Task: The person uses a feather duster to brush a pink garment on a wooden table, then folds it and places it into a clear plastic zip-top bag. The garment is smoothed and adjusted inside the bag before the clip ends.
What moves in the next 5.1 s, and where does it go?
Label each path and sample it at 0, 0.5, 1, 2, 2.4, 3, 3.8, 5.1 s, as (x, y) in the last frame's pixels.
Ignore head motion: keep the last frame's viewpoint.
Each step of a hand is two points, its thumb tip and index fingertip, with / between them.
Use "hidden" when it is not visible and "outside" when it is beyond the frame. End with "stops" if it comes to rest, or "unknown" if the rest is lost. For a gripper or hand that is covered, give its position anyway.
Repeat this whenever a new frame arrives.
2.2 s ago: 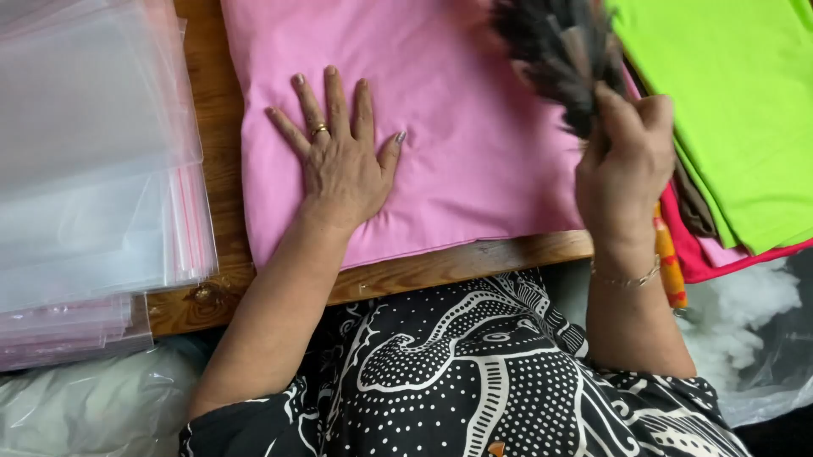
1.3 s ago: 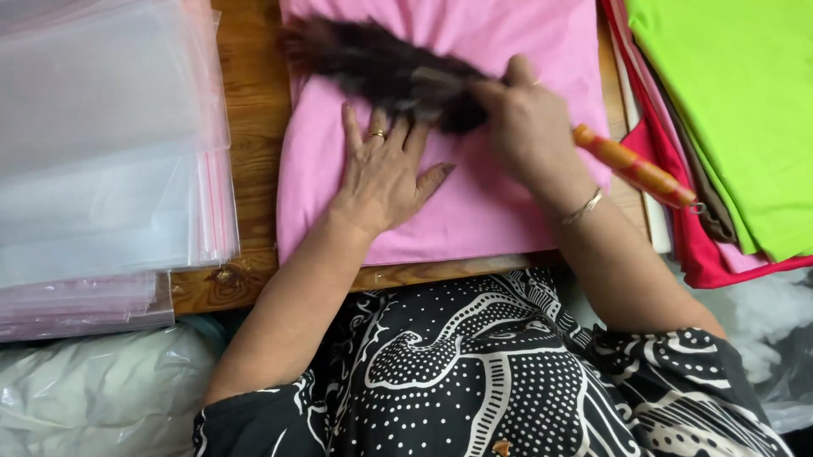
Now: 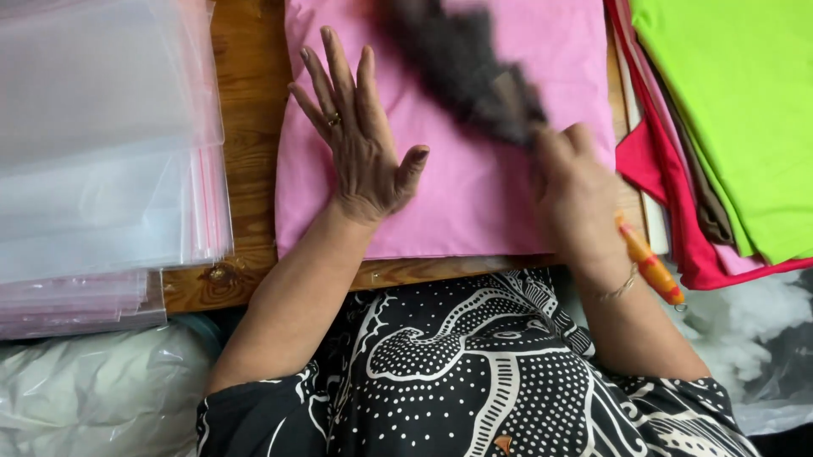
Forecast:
feather duster with orange handle: (503, 104) (632, 101) (624, 105) (596, 93) (650, 74) (504, 45) (476, 74) (574, 91)
pink fabric cushion: (445, 117) (445, 117) (446, 137) (469, 137) (460, 140) (457, 145) (457, 145) (444, 151)
left hand: (425, 151)/(360, 49) (445, 134)/(401, 71) (400, 128)/(414, 125) (486, 166)/(437, 108) (479, 182)/(442, 119) (478, 178)/(438, 118) (468, 179)/(432, 119) (429, 86)/(402, 34)
right hand: (526, 160)/(534, 131) (657, 148)/(665, 120) (658, 140)/(652, 106) (629, 143)/(631, 114) (679, 102)/(671, 92) (549, 71)/(540, 64) (529, 84)/(520, 87) (612, 121)/(596, 93)

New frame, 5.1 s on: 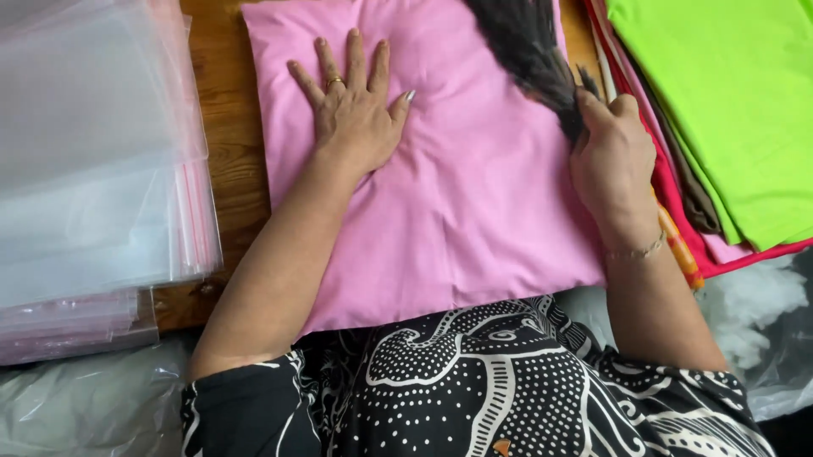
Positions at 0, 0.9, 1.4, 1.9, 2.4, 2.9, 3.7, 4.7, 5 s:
feather duster with orange handle: (554, 89) (513, 132) (521, 132) (514, 158) (559, 24) (584, 85) (636, 79) (480, 141) (619, 83)
pink fabric cushion: (429, 155) (424, 137) (417, 145) (422, 148) (441, 131) stops
left hand: (410, 91)/(381, 41) (399, 63)/(362, 8) (370, 91)/(355, 26) (342, 69)/(350, 37) (365, 121)/(321, 120) (414, 116)/(383, 60) (391, 112)/(324, 25) (431, 145)/(374, 113) (439, 134)/(400, 59)
right hand: (593, 117)/(576, 90) (553, 174)/(537, 144) (557, 168)/(548, 144) (521, 199)/(549, 175) (555, 57)/(586, 31) (625, 123)/(613, 114) (657, 133)/(655, 94) (524, 182)/(506, 136) (653, 117)/(645, 77)

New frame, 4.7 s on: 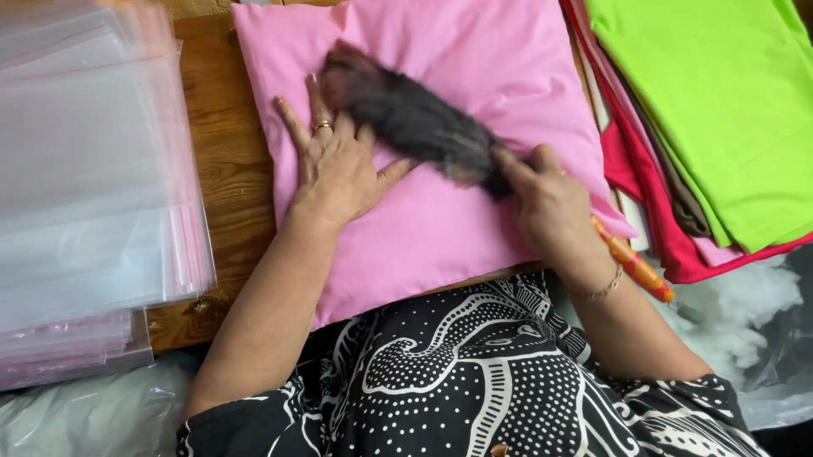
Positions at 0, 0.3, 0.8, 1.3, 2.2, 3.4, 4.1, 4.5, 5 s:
feather duster with orange handle: (467, 155) (604, 93) (573, 81) (459, 121) (589, 90) (605, 133) stops
pink fabric cushion: (434, 142) (431, 143) (417, 150) (397, 168) (398, 169) (444, 157) (435, 158) stops
left hand: (420, 159)/(363, 128) (427, 149)/(387, 77) (434, 199)/(403, 112) (408, 133)/(334, 70) (408, 137)/(357, 75) (422, 143)/(384, 88) (397, 77)/(367, 32) (394, 75)/(370, 39) (366, 64)/(314, 25)
right hand: (513, 193)/(493, 148) (637, 126)/(627, 87) (611, 126)/(599, 86) (512, 157)/(484, 119) (625, 127)/(615, 83) (450, 174)/(463, 110) (471, 77)/(469, 33) (419, 112)/(425, 67) (433, 85)/(462, 38)

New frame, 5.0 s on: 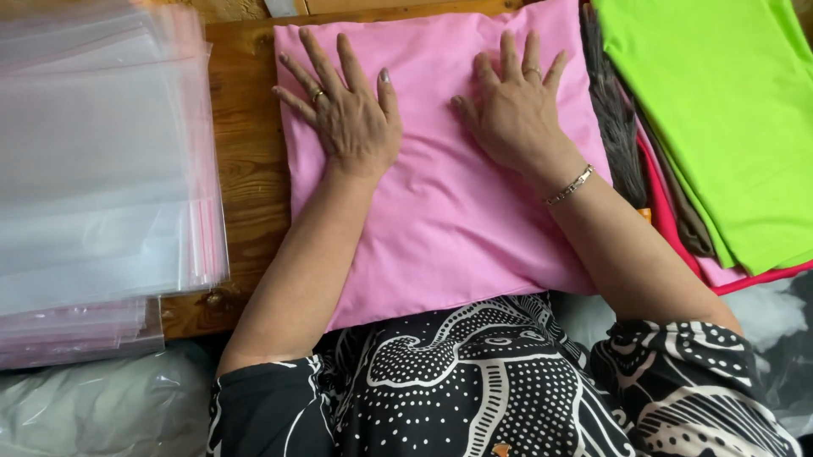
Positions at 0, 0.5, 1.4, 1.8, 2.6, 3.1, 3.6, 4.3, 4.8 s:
pink fabric cushion: (445, 165) (445, 163) (445, 160) (449, 163) (430, 142) (426, 154) (428, 153) (428, 153) (435, 148)
left hand: (386, 74)/(339, 34) (399, 106)/(386, 91) (420, 106)/(363, 50) (438, 177)/(413, 152) (461, 241)/(446, 218) (431, 204)/(412, 157) (412, 164)/(368, 98) (415, 148)/(384, 89) (399, 132)/(371, 86)
right hand: (450, 96)/(480, 53) (408, 124)/(393, 96) (448, 193)/(456, 128) (503, 230)/(505, 202) (518, 233)/(521, 221) (537, 198)/(531, 163) (509, 183)/(524, 154) (440, 162)/(436, 109) (402, 129)/(390, 87)

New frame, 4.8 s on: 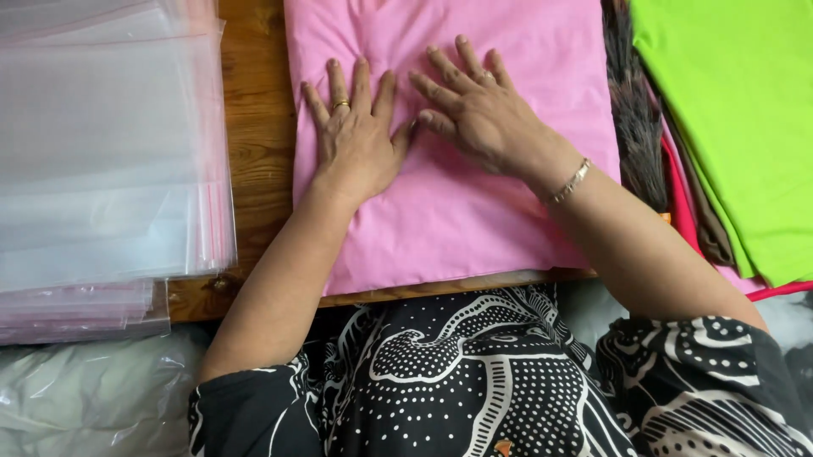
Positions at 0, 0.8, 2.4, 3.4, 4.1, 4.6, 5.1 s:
pink fabric cushion: (455, 137) (448, 189) (454, 178) (467, 133) (468, 128) (460, 130) (464, 143)
left hand: (417, 120)/(390, 70) (416, 97)/(402, 56) (413, 101)/(386, 47) (411, 50)/outside (455, 193)/(441, 131) (433, 190)/(397, 147) (417, 125)/(402, 71)
right hand: (420, 116)/(409, 72) (436, 101)/(449, 108) (480, 89)/(509, 34) unknown

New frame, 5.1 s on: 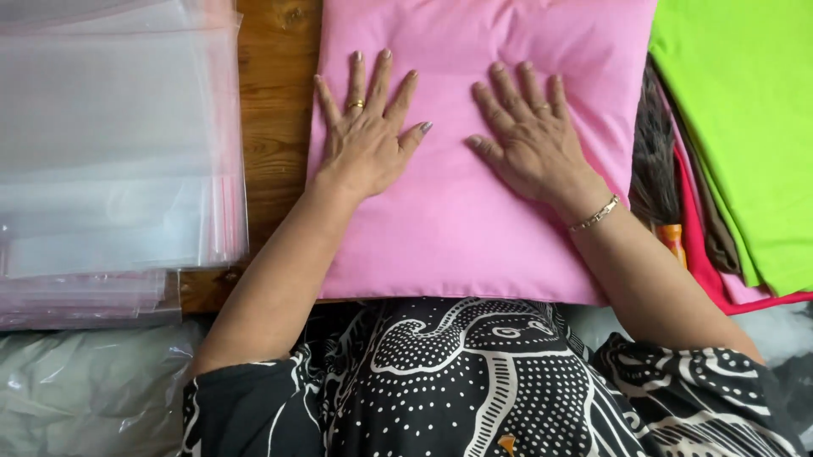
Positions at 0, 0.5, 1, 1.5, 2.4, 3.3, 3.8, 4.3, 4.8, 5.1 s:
pink fabric cushion: (473, 146) (475, 149) (474, 145) (471, 149) (490, 157) (495, 152) stops
left hand: (427, 127)/(413, 73) (435, 63)/(431, 31) (430, 85)/(397, 63) (434, 111)/(421, 67) (457, 169)/(459, 142) (467, 131)/(444, 68) (467, 133)/(443, 80) (466, 155)/(474, 94) (487, 183)/(489, 119) (465, 195)/(461, 127)
right hand: (471, 135)/(478, 80) (433, 107)/(438, 54) (498, 97)/(512, 93) (460, 143)/(462, 92) (533, 154)/(561, 156) (474, 59)/(479, 32) (490, 51)/(497, 36) (470, 162)/(475, 103) (487, 195)/(512, 120) (533, 193)/(572, 109)

